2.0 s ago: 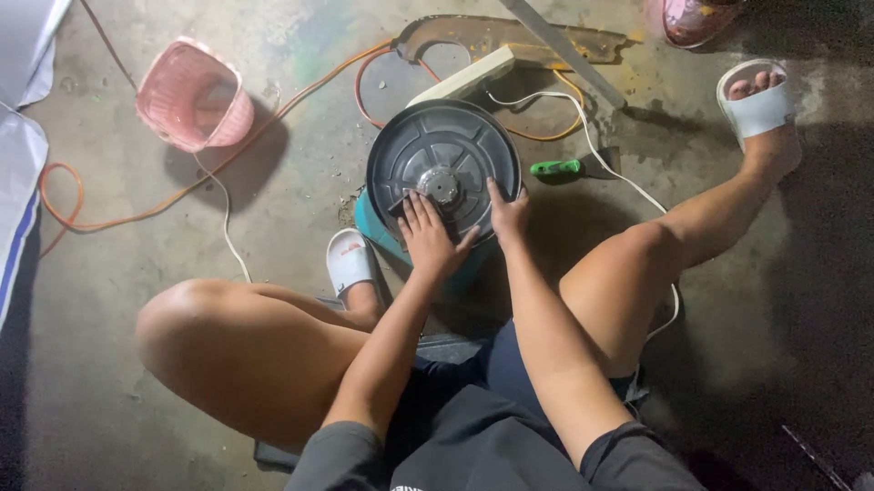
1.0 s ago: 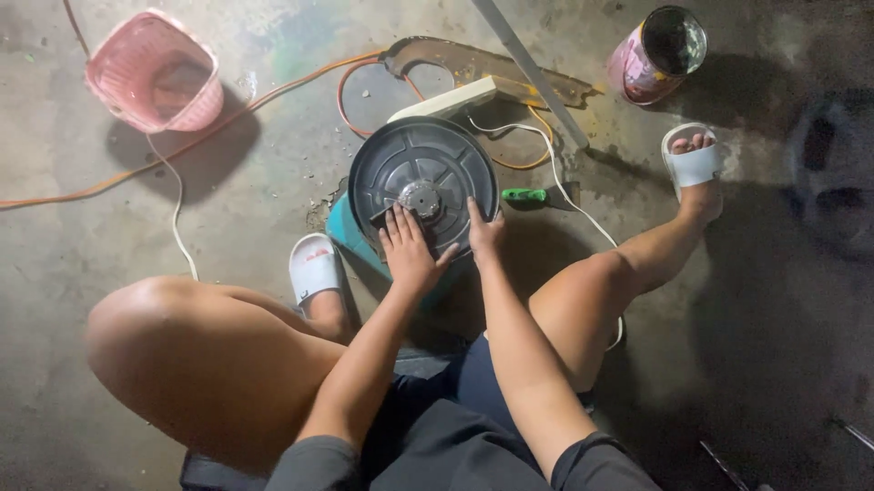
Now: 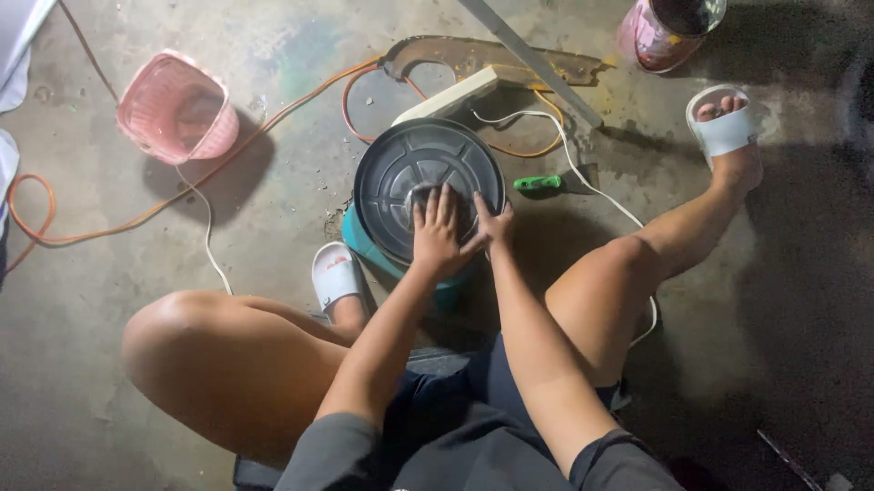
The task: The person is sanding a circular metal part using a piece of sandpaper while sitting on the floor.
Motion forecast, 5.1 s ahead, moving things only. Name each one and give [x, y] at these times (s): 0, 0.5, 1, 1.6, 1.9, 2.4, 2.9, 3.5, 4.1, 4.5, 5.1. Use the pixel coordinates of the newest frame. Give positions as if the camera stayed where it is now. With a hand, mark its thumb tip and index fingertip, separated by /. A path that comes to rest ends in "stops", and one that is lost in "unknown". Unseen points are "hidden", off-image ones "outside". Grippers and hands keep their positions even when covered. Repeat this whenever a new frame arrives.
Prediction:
dark piece of sandpaper: [432, 202] [432, 194] [424, 176] [425, 177] [427, 176] [435, 188] [429, 177] stops
left hand: [487, 241]/[455, 198] [480, 217]/[444, 182] [476, 195]/[434, 163] [474, 194]/[436, 164] [477, 194]/[439, 163] [486, 216]/[454, 180] [478, 202]/[444, 165] stops
right hand: [470, 190]/[501, 199] [476, 192]/[503, 202] [475, 200]/[487, 205] stops

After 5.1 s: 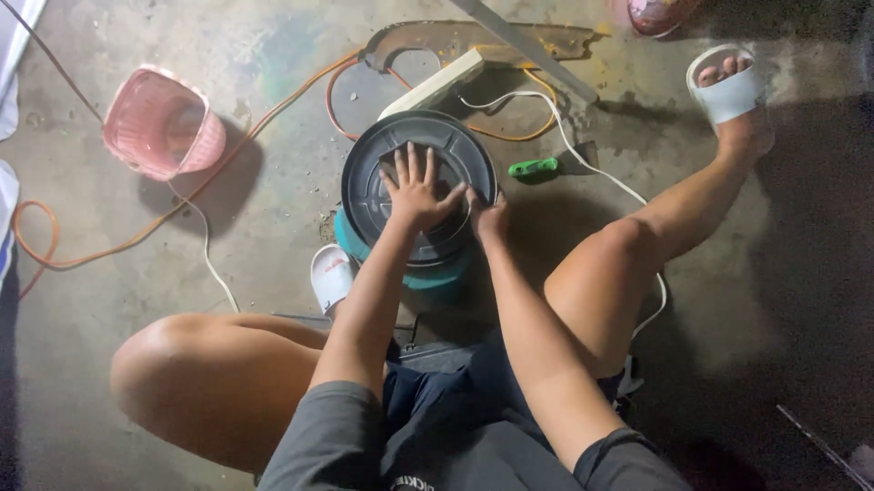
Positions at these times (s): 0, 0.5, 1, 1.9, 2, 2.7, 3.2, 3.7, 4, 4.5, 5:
dark piece of sandpaper: [412, 166] [418, 177] [410, 183] [406, 198] [407, 201] [403, 211] [399, 211] [399, 201] [399, 205] [395, 204] [387, 199]
left hand: [465, 189]/[429, 152] [472, 206]/[437, 166] [469, 212]/[428, 170] [465, 230]/[422, 188] [467, 230]/[422, 189] [462, 243]/[419, 203] [453, 238]/[425, 200] [466, 228]/[415, 185] [468, 238]/[413, 193] [463, 244]/[412, 192] [466, 232]/[405, 183]

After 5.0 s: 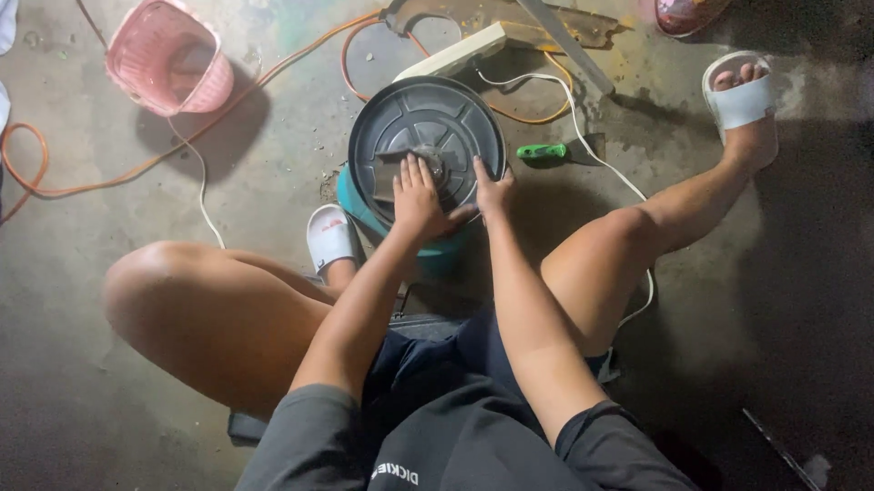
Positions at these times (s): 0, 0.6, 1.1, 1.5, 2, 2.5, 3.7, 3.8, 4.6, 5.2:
dark piece of sandpaper: [399, 173] [411, 178] [414, 168] [413, 168] [412, 161] [416, 160] [421, 166] [421, 166] [429, 171] [435, 176]
round dark metal part: [426, 151] [429, 156] [429, 154] [428, 156] [428, 156] [428, 154] [437, 156] [439, 158] stops
left hand: [473, 215]/[418, 160] [476, 233]/[432, 168] [480, 210]/[438, 162] [477, 208]/[438, 163] [477, 200]/[438, 152] [477, 202]/[439, 152] [474, 217]/[445, 161] [474, 217]/[445, 163] [474, 205]/[447, 159] [483, 220]/[456, 169]
right hand: [473, 155]/[488, 161] [472, 156]/[489, 164] [473, 156]/[486, 165] [475, 156]/[491, 164] [470, 157]/[496, 166] [470, 156]/[493, 165] [478, 160]/[495, 169] [479, 163]/[497, 172] [488, 171]/[524, 173] [488, 161]/[506, 175]

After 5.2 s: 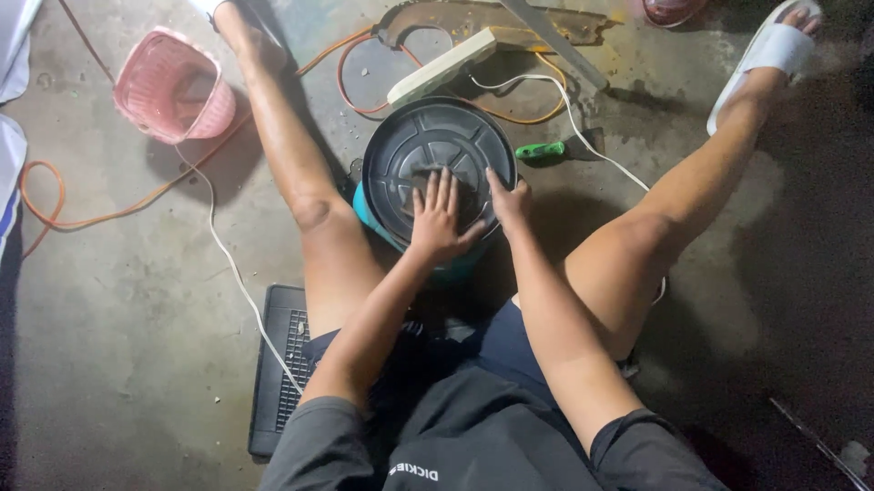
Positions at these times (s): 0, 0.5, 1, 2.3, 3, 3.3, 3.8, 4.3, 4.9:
dark piece of sandpaper: [434, 187] [431, 185] [416, 186] [405, 202] [424, 171] [436, 186] [437, 204] [443, 194] [443, 203]
left hand: [485, 228]/[455, 179] [480, 222]/[451, 176] [464, 214]/[428, 168] [472, 227]/[420, 188] [476, 214]/[449, 163] [483, 244]/[464, 189] [486, 260]/[465, 203] [500, 257]/[467, 195] [499, 258]/[468, 203]

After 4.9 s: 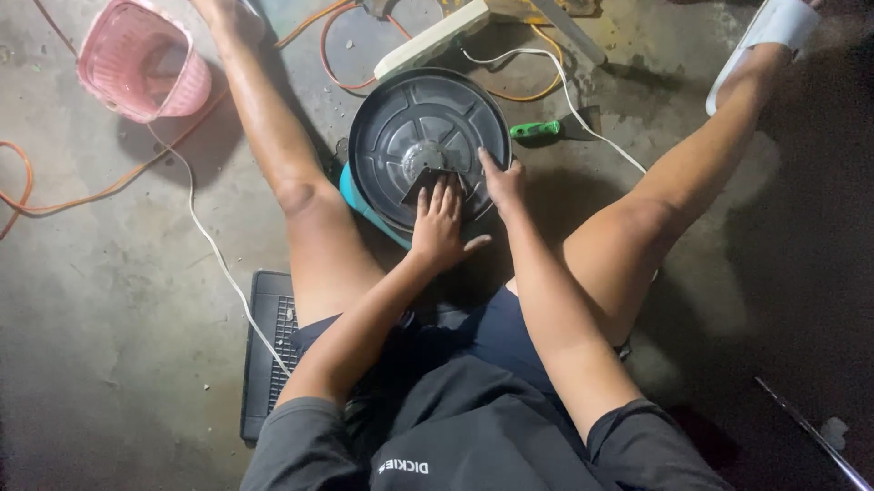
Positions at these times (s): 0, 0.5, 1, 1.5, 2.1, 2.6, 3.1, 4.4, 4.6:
dark piece of sandpaper: [433, 188] [432, 164] [430, 154] [434, 157] [435, 163] [435, 162] [437, 153] stops
left hand: [491, 245]/[459, 188] [454, 165]/[447, 158] [446, 153]/[437, 150] [448, 154]/[442, 153] [450, 164]/[447, 162] [450, 164]/[447, 157] [451, 157]/[451, 147] [449, 177]/[450, 165] [447, 173]/[452, 153]

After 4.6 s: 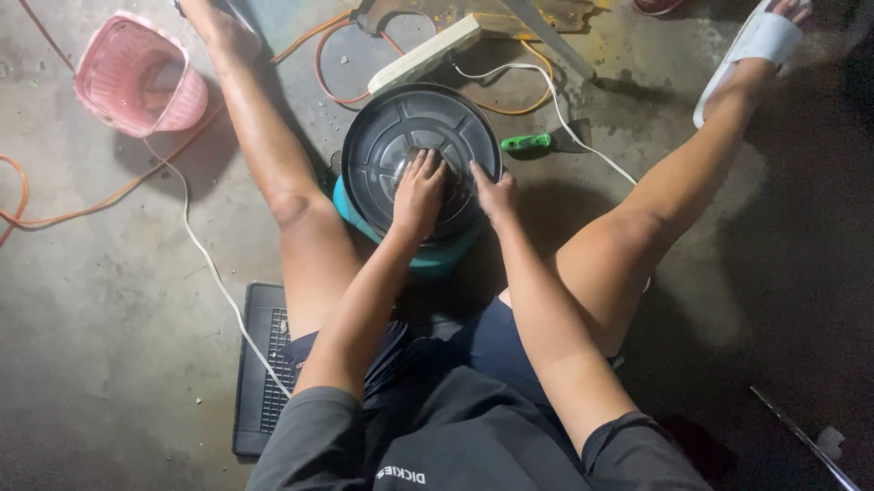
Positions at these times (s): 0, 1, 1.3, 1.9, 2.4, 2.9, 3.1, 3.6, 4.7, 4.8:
dark piece of sandpaper: [426, 164] [433, 175] [431, 175] [434, 180] [437, 180] [438, 179] [437, 179] [436, 180] [426, 171] [428, 177]
left hand: [442, 182]/[447, 162] [448, 184]/[445, 167] [442, 185]/[441, 169] [441, 192]/[442, 170] [439, 193]/[444, 171] [447, 191]/[446, 168] [446, 201]/[449, 176] [451, 196]/[451, 177] [441, 184]/[437, 162] [445, 190]/[441, 168]

